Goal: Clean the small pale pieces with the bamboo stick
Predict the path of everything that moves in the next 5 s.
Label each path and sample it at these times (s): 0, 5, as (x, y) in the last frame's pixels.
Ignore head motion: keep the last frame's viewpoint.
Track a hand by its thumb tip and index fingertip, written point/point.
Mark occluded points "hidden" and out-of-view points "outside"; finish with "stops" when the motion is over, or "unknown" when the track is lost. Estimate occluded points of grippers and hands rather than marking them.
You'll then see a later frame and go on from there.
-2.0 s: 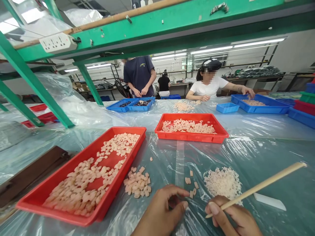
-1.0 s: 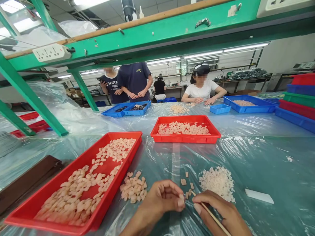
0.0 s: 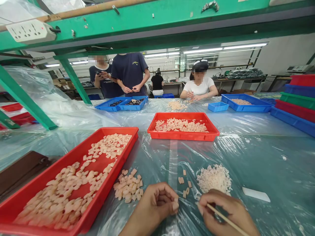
bamboo stick: (226, 220) (207, 215)
small pale piece: (176, 204) (188, 208)
left hand: (187, 208)/(180, 205) (193, 208)/(190, 202)
right hand: (206, 206)/(202, 213) (194, 205)/(189, 210)

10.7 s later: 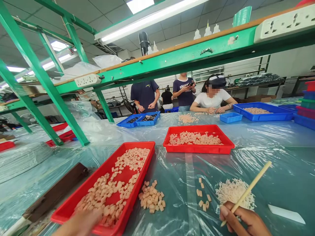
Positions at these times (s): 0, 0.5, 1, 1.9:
small pale piece: hidden hidden (207, 214) (211, 224)

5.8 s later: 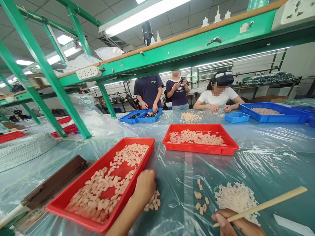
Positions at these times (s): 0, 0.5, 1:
small pale piece: hidden (204, 214) (209, 224)
left hand: (156, 177)/(158, 176) (208, 216)/(207, 209) (211, 224)/(208, 219)

